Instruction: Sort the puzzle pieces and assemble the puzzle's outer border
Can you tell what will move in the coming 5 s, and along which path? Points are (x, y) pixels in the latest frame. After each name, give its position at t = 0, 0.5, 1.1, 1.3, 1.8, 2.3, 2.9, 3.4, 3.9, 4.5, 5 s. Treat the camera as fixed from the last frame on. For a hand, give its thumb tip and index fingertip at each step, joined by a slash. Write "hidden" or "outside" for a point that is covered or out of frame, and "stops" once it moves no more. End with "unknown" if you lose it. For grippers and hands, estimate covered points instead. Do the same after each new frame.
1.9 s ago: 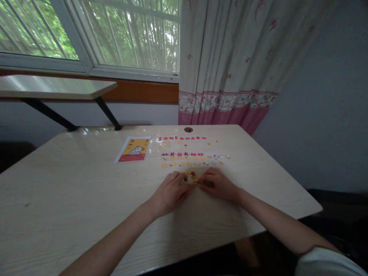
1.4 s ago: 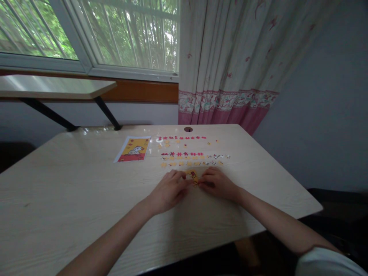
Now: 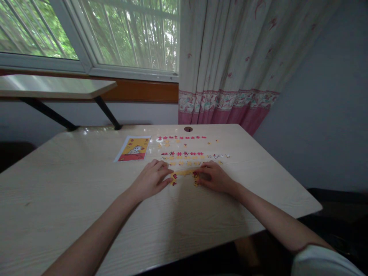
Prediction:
small yellow puzzle piece: (216, 140) (216, 140) (216, 140) (216, 140) (216, 140) (217, 140) (202, 149) (181, 174) (190, 163) (175, 187) (174, 188)
left hand: (171, 179)/(175, 172) (172, 179)/(175, 173) (172, 179)/(176, 174) (173, 179)/(176, 174) (168, 175)/(173, 172) (169, 175)/(173, 172) (173, 174)/(176, 173) (180, 174)/(179, 178) (172, 170)/(173, 169) (171, 178)/(173, 174) (173, 184)/(174, 175)
right hand: (197, 182)/(194, 172) (197, 182)/(194, 172) (197, 182)/(195, 172) (197, 182)/(194, 173) (219, 142)/(216, 140) (218, 142)/(216, 141) (203, 146)/(204, 145) (185, 175)/(184, 174) (194, 165)/(193, 165) (180, 187)/(180, 187) (180, 187)/(179, 186)

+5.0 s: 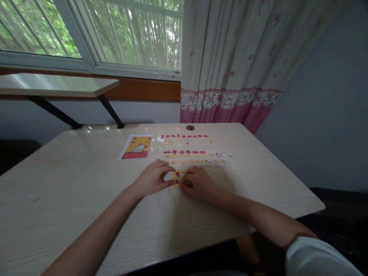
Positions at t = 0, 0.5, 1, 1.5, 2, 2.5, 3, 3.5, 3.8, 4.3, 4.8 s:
yellow puzzle piece with dark oval mark: (210, 142) (210, 142) (210, 142) (210, 142) (210, 142) (210, 142) (210, 142) (211, 142) (211, 141) (199, 142) (198, 143)
left hand: (176, 182)/(176, 173) (175, 181)/(176, 172) (175, 181)/(175, 171) (176, 183)/(175, 172) (176, 184)/(175, 172) (175, 182)/(176, 172) (173, 177)/(175, 171) (171, 174)/(174, 171) stops
right hand: (182, 185)/(182, 184) (186, 184)/(183, 182) (200, 179)/(197, 172) (200, 181)/(196, 174) (200, 181)/(196, 173) (200, 180)/(196, 173) (205, 164)/(202, 163) (205, 146)/(203, 146) (215, 142)/(212, 142) (200, 141)/(198, 142) (171, 143)/(171, 142)

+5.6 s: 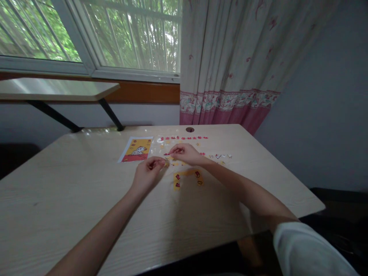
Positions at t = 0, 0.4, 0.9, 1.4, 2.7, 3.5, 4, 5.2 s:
plain yellow puzzle piece: (170, 157) (173, 163) (171, 161) (171, 164) (173, 165) (180, 145) stops
yellow puzzle edge piece: (179, 145) (179, 145) (179, 145) (179, 145) (179, 145) (180, 143) (180, 142) (175, 166)
left hand: (165, 162)/(166, 162) (171, 165)/(170, 167) (169, 163)/(169, 164) (169, 164)/(169, 165) (171, 165)/(170, 167) (170, 165)/(170, 166) (169, 165)/(170, 167) (172, 167)/(172, 168)
right hand: (170, 155)/(169, 155) (172, 168)/(175, 164) (173, 164)/(174, 158) (174, 167)/(176, 165) (175, 166)/(177, 168) (184, 144)/(184, 144) (182, 143)/(182, 141) (178, 170)/(178, 162)

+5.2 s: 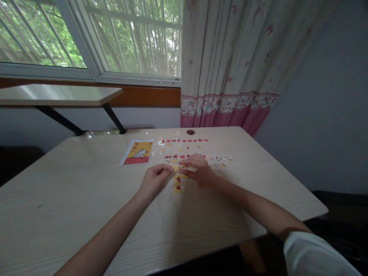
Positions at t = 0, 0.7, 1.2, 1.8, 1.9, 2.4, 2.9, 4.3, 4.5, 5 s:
yellow puzzle edge piece: (176, 169) (183, 166) (202, 188) stops
left hand: (173, 169)/(173, 171) (176, 170)/(177, 169) (172, 176)/(176, 175) stops
right hand: (179, 172)/(179, 164) (185, 170)/(185, 166) (205, 190)/(205, 186) (207, 194)/(204, 187) (206, 194)/(204, 188) (206, 189)/(204, 187) (205, 181)/(202, 178) (193, 151)/(190, 152) stops

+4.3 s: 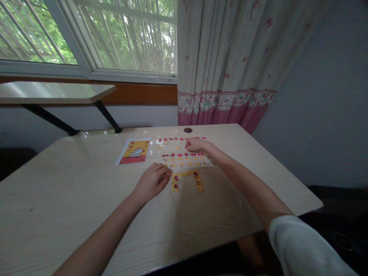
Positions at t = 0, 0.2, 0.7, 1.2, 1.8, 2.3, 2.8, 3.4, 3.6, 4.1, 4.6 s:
yellow puzzle piece with red patch: (186, 146) (186, 148) (186, 148) (176, 163) (174, 166) (189, 170) (200, 193) stops
left hand: (169, 175)/(172, 175) (169, 176)/(172, 176) (169, 175)/(172, 176) (171, 167)/(171, 167) (172, 167)/(171, 169) (169, 167)/(170, 167) (191, 201)/(199, 196) (193, 203)/(201, 199) (194, 203)/(200, 198) (194, 202)/(200, 196) (182, 189)/(188, 184)
right hand: (190, 150)/(187, 150) (191, 150)/(189, 151) (189, 151)/(188, 150) (179, 164)/(178, 162) (177, 170)/(177, 165) (194, 174)/(194, 169) (206, 196)/(205, 191) (207, 196)/(204, 192) (207, 196)/(205, 194) (206, 196)/(206, 195) (206, 194)/(203, 193)

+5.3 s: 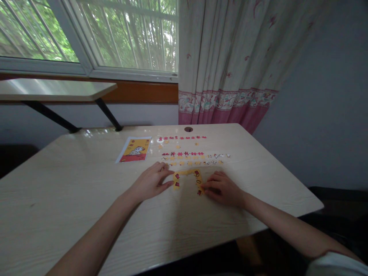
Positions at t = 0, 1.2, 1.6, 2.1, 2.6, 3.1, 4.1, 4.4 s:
yellow puzzle piece with dark oval mark: (197, 144) (197, 144) (198, 143) (181, 173) (179, 171) (186, 167) (177, 193) (177, 192)
left hand: (172, 182)/(175, 174) (172, 179)/(175, 173) (172, 178)/(175, 173) (179, 173)/(179, 177) (176, 171)/(175, 176) (168, 167)/(171, 167) (176, 186)/(178, 176) (177, 188)/(180, 174)
right hand: (206, 192)/(202, 188) (200, 146)/(197, 145) (200, 145)/(197, 144) (181, 174)/(183, 172) (182, 176)/(182, 169) (188, 171)/(189, 167) (184, 188)/(183, 184) (202, 171)/(204, 171)

